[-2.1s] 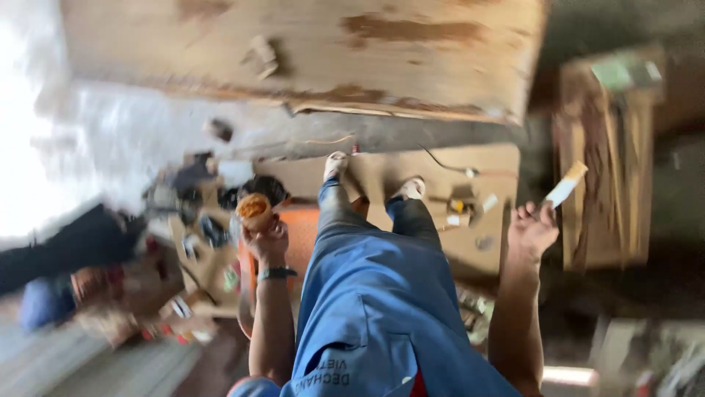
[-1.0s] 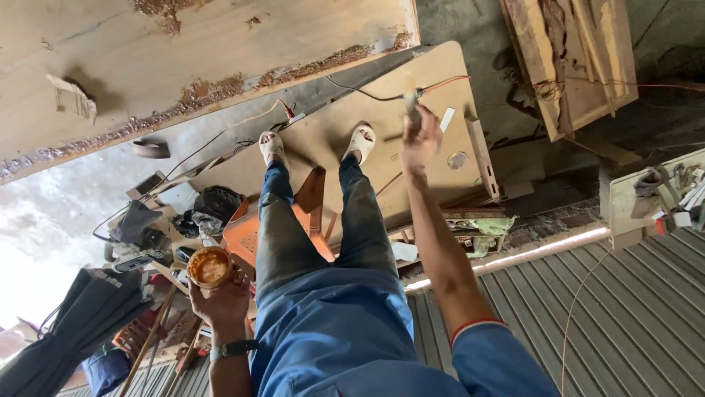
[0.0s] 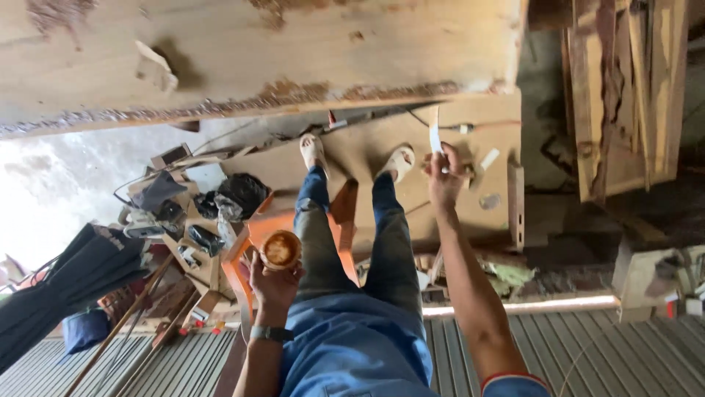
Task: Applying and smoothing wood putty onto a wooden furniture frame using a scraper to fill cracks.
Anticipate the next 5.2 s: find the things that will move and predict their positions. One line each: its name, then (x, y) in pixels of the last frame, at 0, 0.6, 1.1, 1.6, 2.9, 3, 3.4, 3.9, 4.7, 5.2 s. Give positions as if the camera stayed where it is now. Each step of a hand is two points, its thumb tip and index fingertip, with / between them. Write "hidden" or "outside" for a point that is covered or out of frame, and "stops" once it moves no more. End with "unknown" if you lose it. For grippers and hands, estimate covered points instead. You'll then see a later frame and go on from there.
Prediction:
small cup of brown wood putty: (280, 250) (247, 223) (238, 227) (225, 230) (229, 228) (230, 229) (232, 231) (224, 222) (302, 225) (313, 220)
flat white putty scraper: (435, 135) (439, 38) (299, 43) (319, 28) outside outside outside (319, 6) (508, 128) (475, 124)
left hand: (255, 252)/(278, 242) (223, 224)/(249, 221) (215, 229)/(239, 224) (203, 233)/(229, 227) (206, 232)/(235, 227) (208, 232)/(235, 226) (210, 233)/(238, 228) (206, 221)/(238, 221) (284, 217)/(307, 221) (295, 213)/(316, 215)
right hand: (439, 149)/(440, 143) (441, 42)/(441, 47) (311, 66)/(307, 46) (331, 28)/(329, 22) outside outside outside (327, 36)/(326, 19) (516, 143)/(510, 141) (477, 140)/(473, 146)

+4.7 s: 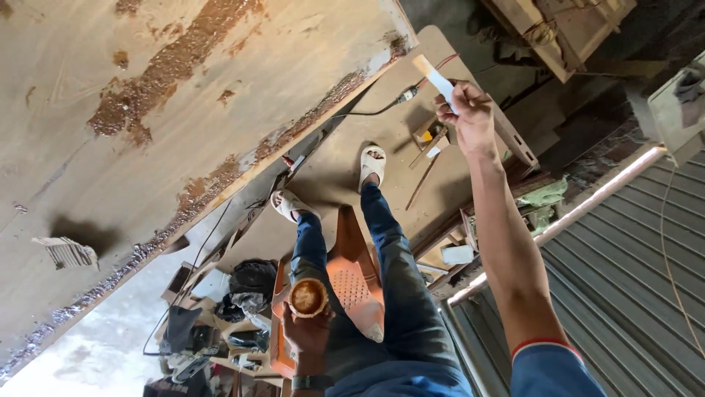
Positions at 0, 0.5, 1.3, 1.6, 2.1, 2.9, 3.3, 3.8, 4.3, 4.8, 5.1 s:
small cup of brown wood putty: (307, 298) (314, 287) (261, 289) (275, 262) (325, 259) (288, 277) (280, 281) (281, 283) (279, 284) (279, 286) (275, 289)
flat white putty scraper: (436, 81) (399, 101) (409, 160) (427, 129) (427, 78) (370, 118) (366, 111) (350, 113) (345, 131) (330, 134) (333, 148)
left hand: (285, 304)/(311, 290) (292, 294)/(315, 280) (239, 298)/(267, 282) (252, 269)/(274, 247) (304, 259)/(325, 247) (263, 280)/(292, 265) (254, 286)/(286, 272) (255, 289)/(285, 274) (254, 289)/(285, 275) (255, 294)/(283, 277) (251, 295)/(278, 278)
right hand: (455, 90)/(447, 92) (413, 115)/(412, 123) (416, 172)/(408, 165) (433, 142)/(428, 129) (439, 99)/(433, 94) (385, 126)/(378, 123) (381, 125)/(377, 117) (366, 135)/(358, 121) (361, 154)/(350, 139) (345, 158)/(333, 146) (341, 156)/(335, 150)

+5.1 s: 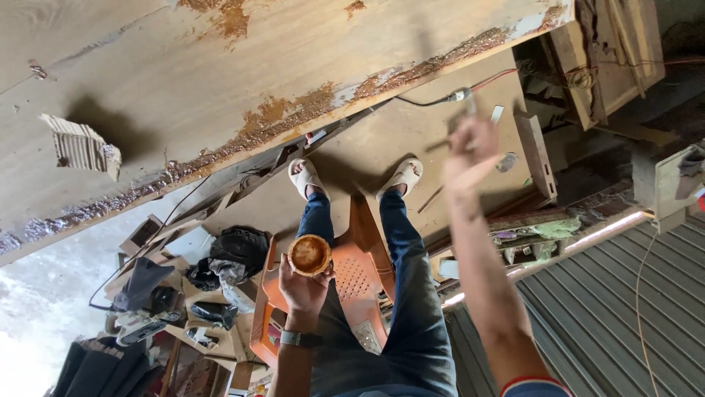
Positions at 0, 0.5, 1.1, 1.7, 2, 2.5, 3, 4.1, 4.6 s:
small cup of brown wood putty: (310, 256) (304, 255) (295, 264) (314, 274) (326, 278) (333, 282) (336, 284) (343, 276) (343, 277)
flat white putty scraper: (469, 105) (547, 13) (464, 48) (440, 66) (421, 73) (408, 78) (396, 97) (409, 91) (389, 103)
left hand: (283, 256)/(315, 245) (280, 257)/(304, 244) (270, 265)/(295, 254) (293, 277)/(315, 264) (305, 283)/(325, 269) (313, 288)/(331, 272) (317, 289)/(333, 274) (321, 281)/(336, 266) (324, 281)/(337, 267)
right hand: (474, 116)/(472, 107) (580, 29)/outside (479, 52)/(474, 49) (455, 70)/(446, 73) (433, 73)/(427, 73) (421, 79)/(412, 79) (410, 106)/(400, 106) (428, 127)/(422, 113) (416, 133)/(401, 126)

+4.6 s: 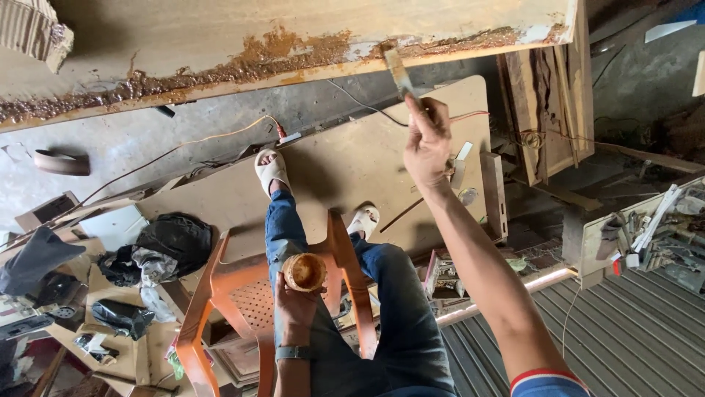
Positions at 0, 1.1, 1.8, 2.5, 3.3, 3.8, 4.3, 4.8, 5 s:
small cup of brown wood putty: (303, 273) (305, 273) (299, 270) (305, 263) (318, 261) (323, 264) (296, 268) (283, 278) (280, 280)
flat white putty scraper: (400, 75) (436, 77) (435, 96) (563, 96) (573, 70) (572, 87) (441, 80) (403, 76) (373, 83)
left hand: (280, 275)/(297, 262) (281, 272)/(300, 262) (278, 266)/(299, 260) (284, 259)/(296, 254) (299, 253)/(315, 249) (293, 258)/(318, 255) (270, 263)/(296, 259) (253, 275)/(284, 270) (250, 279)/(281, 272)
right hand: (417, 117)/(409, 98) (453, 113)/(447, 97) (439, 131)/(444, 113) (541, 133)/(564, 111) (557, 104)/(573, 78) (556, 121)/(563, 103) (450, 114)/(448, 97) (419, 118)/(411, 99) (399, 120)/(384, 100)

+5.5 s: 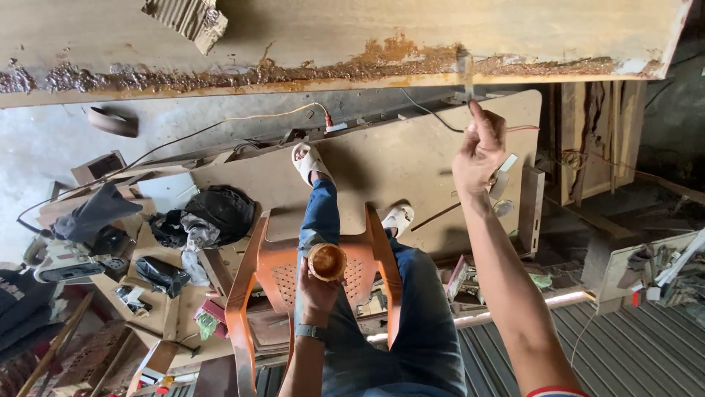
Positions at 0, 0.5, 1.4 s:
flat white putty scraper: (468, 81) (449, 90) (475, 96)
right hand: (478, 123)/(471, 105) (457, 126)/(451, 107) (486, 137)/(473, 116)

